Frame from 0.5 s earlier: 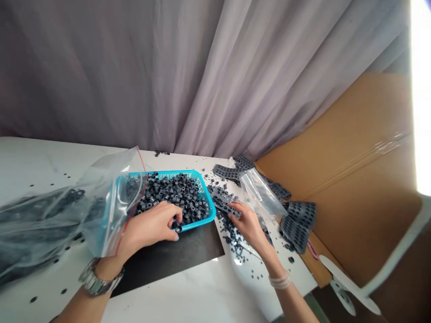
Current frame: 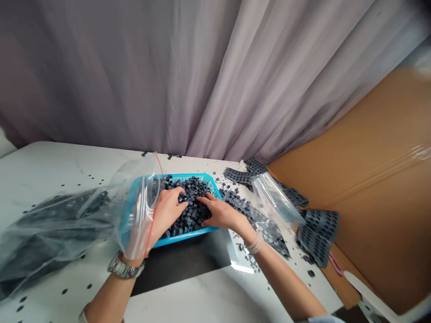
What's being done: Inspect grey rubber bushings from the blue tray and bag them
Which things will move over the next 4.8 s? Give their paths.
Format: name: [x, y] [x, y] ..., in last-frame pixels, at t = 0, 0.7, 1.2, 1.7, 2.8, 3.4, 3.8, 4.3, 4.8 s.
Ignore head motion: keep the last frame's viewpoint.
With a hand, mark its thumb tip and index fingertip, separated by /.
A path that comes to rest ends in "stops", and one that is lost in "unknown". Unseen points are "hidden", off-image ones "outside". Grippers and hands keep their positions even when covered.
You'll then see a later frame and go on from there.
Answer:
handful of grey rubber bushings: hidden hidden hidden [182, 198] [183, 199] [183, 198] [178, 197] [172, 195] [170, 197]
small cluster of grey rubber bushings: [174, 156] [174, 156] [174, 156] [174, 156] [169, 153] [173, 153] [190, 165] hidden hidden
left hand: [185, 203]/[189, 195] [182, 186]/[186, 181] [176, 186]/[178, 177] [179, 183]/[187, 178] [181, 187]/[181, 182] [180, 185]/[183, 182] unknown
right hand: [204, 226]/[197, 199] [196, 189]/[190, 186] [200, 195]/[192, 190] [189, 201]/[175, 192] [167, 153]/[169, 149] [168, 154]/[170, 152] [188, 165]/[188, 166] [175, 154]/[176, 151] unknown

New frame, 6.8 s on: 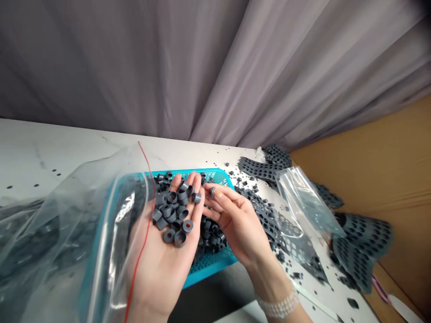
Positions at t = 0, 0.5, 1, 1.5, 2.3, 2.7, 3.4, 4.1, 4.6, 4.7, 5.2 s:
handful of grey rubber bushings: [174, 212] [172, 212] [178, 214] [187, 218] [185, 218] [186, 218] [177, 217] [193, 222] [182, 217] stops
left hand: [160, 197]/[174, 176] [161, 196]/[171, 178] [169, 198]/[180, 179] [179, 202]/[188, 185] [178, 199]/[189, 181] [180, 197]/[189, 179] [168, 198]/[180, 178] [191, 200]/[202, 187] [179, 196]/[190, 178] [180, 196]/[191, 178] [173, 194]/[186, 177]
right hand: [216, 190]/[207, 186] [223, 194]/[215, 179] [223, 196]/[213, 180] [227, 197]/[218, 182] [206, 198]/[205, 185] [203, 197]/[203, 182] [209, 197]/[205, 185] [212, 193]/[213, 196] [223, 183]/[218, 189] [219, 185]/[213, 193] [202, 196]/[199, 199]

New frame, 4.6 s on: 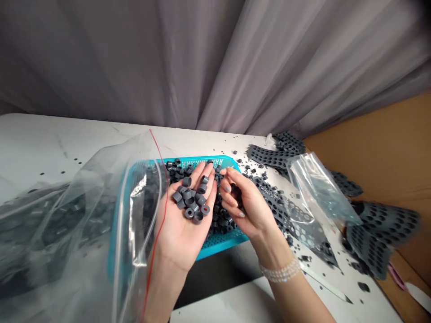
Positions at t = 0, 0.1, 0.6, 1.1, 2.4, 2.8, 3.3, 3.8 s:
handful of grey rubber bushings: [191, 199] [193, 199] [190, 200] [187, 200] [178, 200] [178, 201] [179, 200] [186, 203]
left hand: [187, 179]/[198, 163] [188, 180]/[199, 164] [182, 178]/[193, 162] [180, 179]/[190, 162] [169, 176]/[181, 157] [169, 176]/[182, 156] [172, 177]/[185, 157] [181, 179]/[192, 160]
right hand: [230, 167]/[225, 173] [226, 169]/[221, 177] [210, 180]/[207, 183] [204, 184]/[204, 186] [203, 193]/[200, 187] [206, 191]/[203, 188] [215, 188]/[209, 183] [225, 184]/[219, 186]

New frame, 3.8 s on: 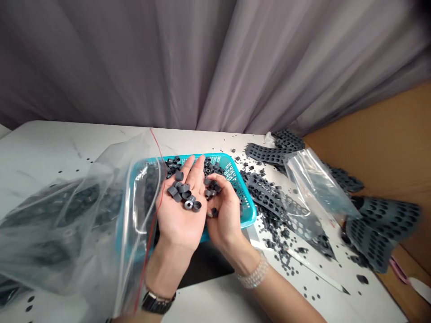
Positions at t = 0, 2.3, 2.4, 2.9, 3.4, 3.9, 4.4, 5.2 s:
handful of grey rubber bushings: [183, 193] hidden [194, 203] [167, 217] [169, 223] [173, 226] [177, 230] [188, 228]
large clear zip bag of bushings: [81, 220] [72, 219] stops
right hand: [218, 176]/[213, 178] [48, 156]/[48, 161] [92, 151]/[87, 156] [180, 238]/[187, 205] [190, 235]/[186, 217] [193, 237]/[187, 225] [199, 231]/[189, 222] [193, 250]/[185, 242]

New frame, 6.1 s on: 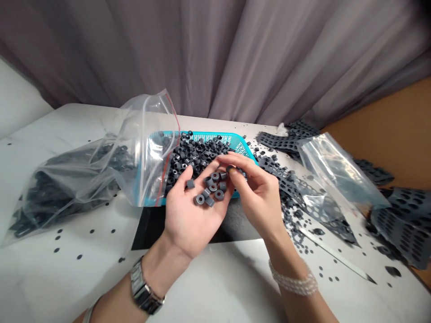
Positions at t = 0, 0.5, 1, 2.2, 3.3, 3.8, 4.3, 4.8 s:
handful of grey rubber bushings: [211, 188] [208, 189] [210, 193] [214, 197] [220, 197] stops
left hand: [195, 165]/[220, 157] [194, 164]/[220, 155] [203, 167]/[223, 156] [206, 169]/[229, 160] [213, 171]/[235, 164] [212, 171]/[234, 165] [216, 174]/[238, 169] [214, 173]/[234, 165]
right hand: [234, 170]/[221, 160] [227, 175]/[219, 170] [229, 184]/[222, 185] [235, 191]/[224, 188] [250, 176]/[243, 176] [254, 182]/[247, 175] [255, 177]/[248, 174] [236, 200]/[227, 199]

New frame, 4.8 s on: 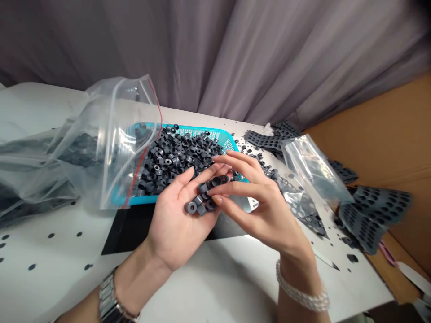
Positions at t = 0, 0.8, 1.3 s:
right hand: [220, 199]/[210, 197] [221, 198]/[213, 198] [232, 176]/[229, 174]

